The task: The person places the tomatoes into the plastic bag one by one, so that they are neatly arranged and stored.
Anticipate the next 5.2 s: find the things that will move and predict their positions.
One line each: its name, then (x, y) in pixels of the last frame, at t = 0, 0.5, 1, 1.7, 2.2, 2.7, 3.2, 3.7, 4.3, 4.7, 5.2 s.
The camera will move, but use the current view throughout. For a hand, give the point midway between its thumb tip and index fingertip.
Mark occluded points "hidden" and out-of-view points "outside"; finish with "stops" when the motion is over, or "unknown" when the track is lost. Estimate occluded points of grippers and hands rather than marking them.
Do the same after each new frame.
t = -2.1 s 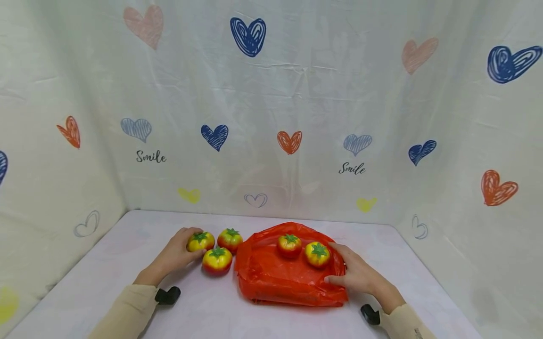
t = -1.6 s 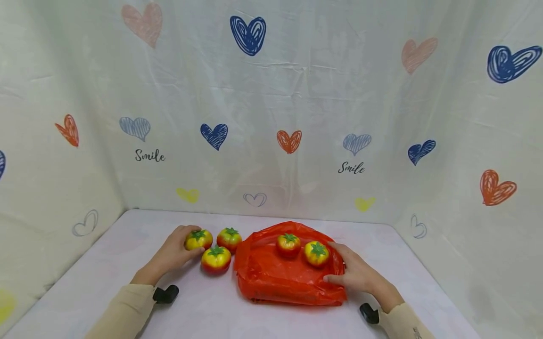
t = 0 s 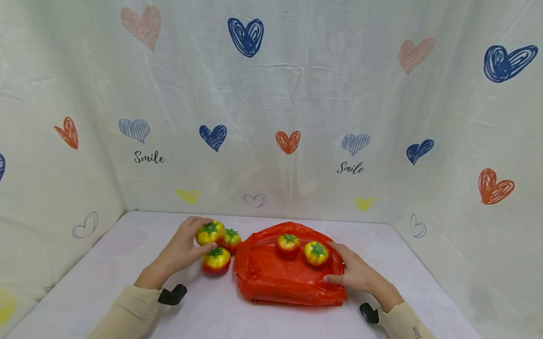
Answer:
red and yellow tomato: (210, 234) (215, 235) (221, 238) (230, 236) (243, 233) (258, 237) (265, 241) (269, 243) stops
left hand: (210, 236) (215, 238) (221, 241) (231, 240) (245, 237) (259, 241) (267, 244) (270, 247) stops

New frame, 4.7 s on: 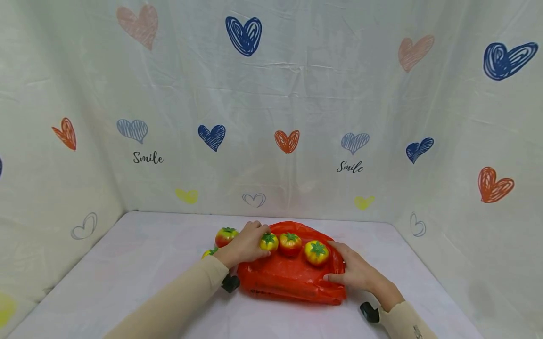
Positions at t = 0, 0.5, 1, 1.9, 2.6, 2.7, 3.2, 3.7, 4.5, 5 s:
left hand: (268, 247) (270, 248) (270, 247) (269, 246) (266, 243) (264, 243) (253, 248) (237, 249) (222, 256) (216, 259)

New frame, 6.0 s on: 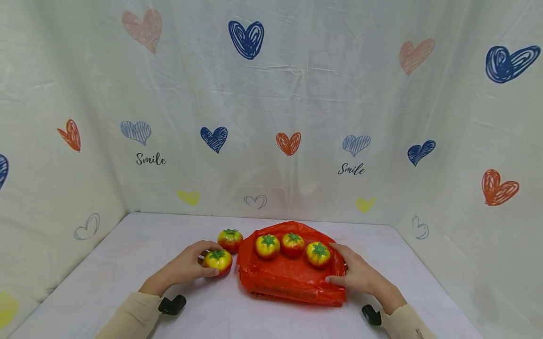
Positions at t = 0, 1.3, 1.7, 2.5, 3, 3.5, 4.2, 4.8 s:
red and yellow tomato: (218, 263) (219, 257) (220, 254) (227, 253) (232, 253) (240, 252) (268, 253) (285, 258)
left hand: (216, 264) (217, 261) (220, 257) (226, 255) (232, 256) (241, 255) (269, 258) (287, 262)

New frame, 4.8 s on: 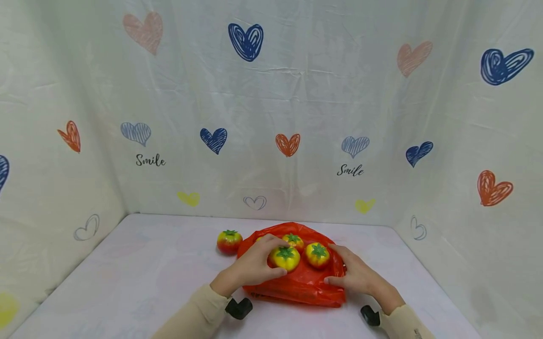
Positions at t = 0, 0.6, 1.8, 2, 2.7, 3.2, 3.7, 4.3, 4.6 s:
red and yellow tomato: (285, 258) (292, 257) (299, 262) (299, 265) (300, 267) (300, 267) stops
left hand: (287, 262) (294, 262) (300, 267) (300, 270) (302, 272) (302, 271) (301, 269) (293, 255) (284, 250)

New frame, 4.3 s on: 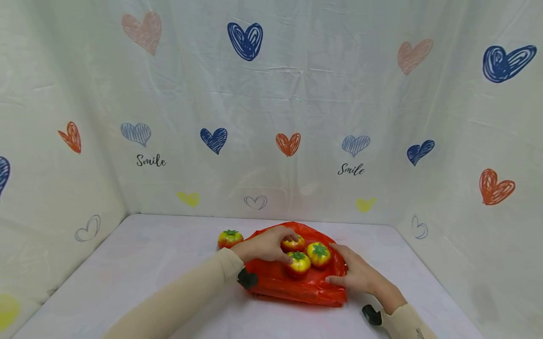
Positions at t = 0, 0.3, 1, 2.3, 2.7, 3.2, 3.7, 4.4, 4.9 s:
left hand: (294, 255) (285, 250) (259, 243) (232, 236) (231, 238) (231, 241) (231, 241) stops

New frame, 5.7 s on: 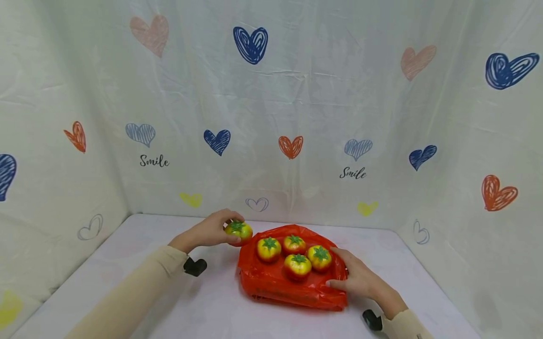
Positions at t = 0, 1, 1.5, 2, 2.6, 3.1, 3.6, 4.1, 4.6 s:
red and yellow tomato: (238, 234) (271, 249) (275, 255) (277, 262) (278, 267) stops
left hand: (240, 234) (273, 253) (277, 259) (278, 265) stops

